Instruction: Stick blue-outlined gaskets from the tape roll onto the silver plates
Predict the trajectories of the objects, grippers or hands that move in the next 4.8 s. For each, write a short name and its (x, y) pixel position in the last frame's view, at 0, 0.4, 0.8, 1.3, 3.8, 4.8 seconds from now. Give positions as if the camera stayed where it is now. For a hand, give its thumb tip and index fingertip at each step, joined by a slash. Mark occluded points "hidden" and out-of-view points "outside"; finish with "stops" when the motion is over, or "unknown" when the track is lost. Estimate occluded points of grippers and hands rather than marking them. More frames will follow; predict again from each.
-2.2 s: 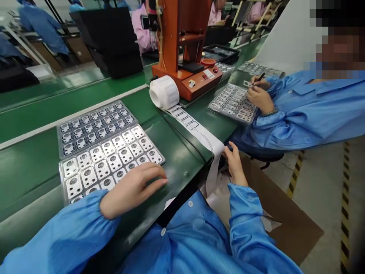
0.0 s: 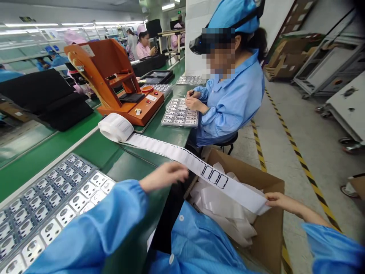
white gasket tape roll with trailing strip: (116, 128) (116, 129) (116, 130) (115, 131) (114, 147) (114, 147)
silver plate with holes: outside outside outside outside outside (125, 237)
blue-outlined gasket: hidden hidden hidden (218, 178) (145, 217) (132, 235)
left hand: (187, 174)/(187, 172) (220, 186)/(221, 186) (221, 185)/(219, 184) (216, 178)/(215, 176) outside (125, 235)/(133, 230)
right hand: (257, 193)/(263, 200) (290, 218)/(292, 216) (246, 191)/(238, 177) (222, 181)/(218, 177) (146, 225)/(149, 220) (136, 240)/(140, 237)

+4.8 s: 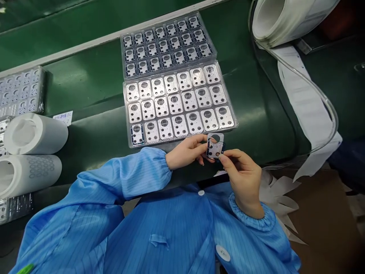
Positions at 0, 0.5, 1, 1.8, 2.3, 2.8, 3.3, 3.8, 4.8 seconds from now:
right hand: (220, 156)/(220, 157) (221, 155)/(221, 156) (221, 155)/(221, 156) (221, 155)/(221, 155) (223, 157)/(219, 155) (227, 163)/(216, 152) (227, 161)/(219, 151) (226, 161)/(220, 150) (226, 157)/(224, 155)

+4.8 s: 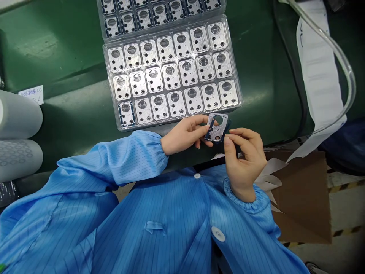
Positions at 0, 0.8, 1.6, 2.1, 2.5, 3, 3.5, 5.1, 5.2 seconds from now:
silver plate with holes: (216, 127) (216, 128) (217, 129) (219, 132) (218, 132) (218, 132) (219, 130) (140, 112) (140, 112)
blue-outlined gasket: (218, 129) (216, 131) (218, 131) (220, 134) (218, 133) (218, 132) (219, 131) (140, 113) (140, 113)
left hand: (218, 126)/(218, 127) (219, 127)/(219, 127) (219, 128)/(220, 128) (217, 131)/(221, 130) (219, 130)/(222, 130) (220, 127)/(222, 129) (219, 133)/(224, 129) (135, 103)/(134, 97) (136, 102)/(134, 95)
right hand: (225, 140)/(223, 138) (225, 140)/(222, 136) (232, 137)/(230, 127) (237, 129)/(234, 124) (229, 130)/(226, 130) (226, 128)/(225, 130) (229, 128)/(226, 130) (288, 141)/(278, 134) (300, 141)/(287, 136)

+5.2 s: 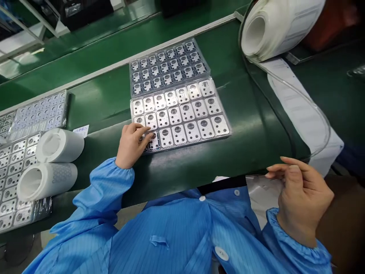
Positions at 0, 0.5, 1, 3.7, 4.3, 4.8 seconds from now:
white gasket tape roll with trailing strip: (281, 27) (282, 14) (295, 8) (273, 28) stops
silver plate with holes: (166, 138) (166, 138) (166, 138) (165, 139) (177, 145) (204, 151)
blue-outlined gasket: hidden hidden hidden (269, 184) (232, 152) (214, 153)
left hand: (150, 134)/(149, 129) (250, 166)/(250, 162) (278, 195)/(279, 185) (170, 143)/(170, 130) (178, 147)/(180, 135) (204, 150)/(204, 141)
right hand: (290, 165)/(280, 159) outside/(328, 159) (300, 170)/(294, 167) (268, 183)/(275, 187) (232, 163)/(234, 159) (217, 163)/(218, 161)

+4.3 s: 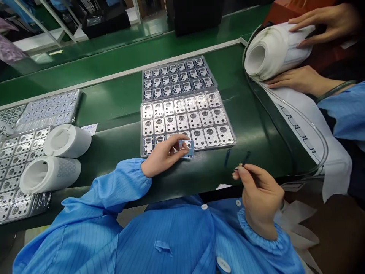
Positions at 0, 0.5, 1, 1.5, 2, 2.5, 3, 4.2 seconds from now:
silver plate with holes: (186, 148) (210, 157) stops
blue-outlined gasket: (237, 160) (219, 160) (214, 159) stops
left hand: (186, 150)/(188, 140) (209, 156)/(209, 148) (211, 156)/(210, 150) stops
right hand: (237, 170)/(239, 167) (221, 170)/(222, 168) (219, 169)/(219, 168) stops

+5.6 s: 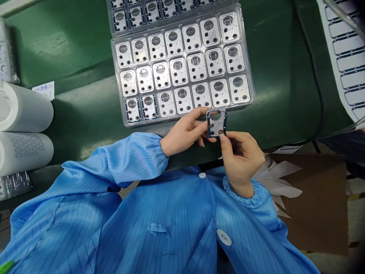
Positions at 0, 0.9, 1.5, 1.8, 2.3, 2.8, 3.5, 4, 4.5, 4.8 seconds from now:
silver plate with holes: (216, 123) (216, 122) (217, 122) (216, 123) (215, 122) (214, 121) (216, 121) (218, 125) (220, 130) (221, 130)
blue-outlined gasket: (217, 124) (216, 124) (217, 124) (217, 124) (215, 124) (214, 123) (216, 122) (218, 126) (220, 131) (221, 130)
left hand: (216, 123)/(216, 113) (215, 123)/(216, 114) (216, 123)/(218, 114) (214, 124)/(218, 114) (215, 121)/(217, 113) (215, 119)/(215, 111) (217, 120)/(215, 113) (220, 125)/(217, 116) (221, 128)/(223, 119) (222, 123)/(223, 122)
right hand: (223, 137)/(222, 136) (223, 137)/(222, 137) (222, 136)/(221, 136) (223, 136)/(222, 136) (225, 140)/(221, 131) (227, 143)/(222, 128) (231, 141)/(231, 124) (234, 134)/(223, 130) (226, 131)/(222, 135) (227, 131)/(223, 136)

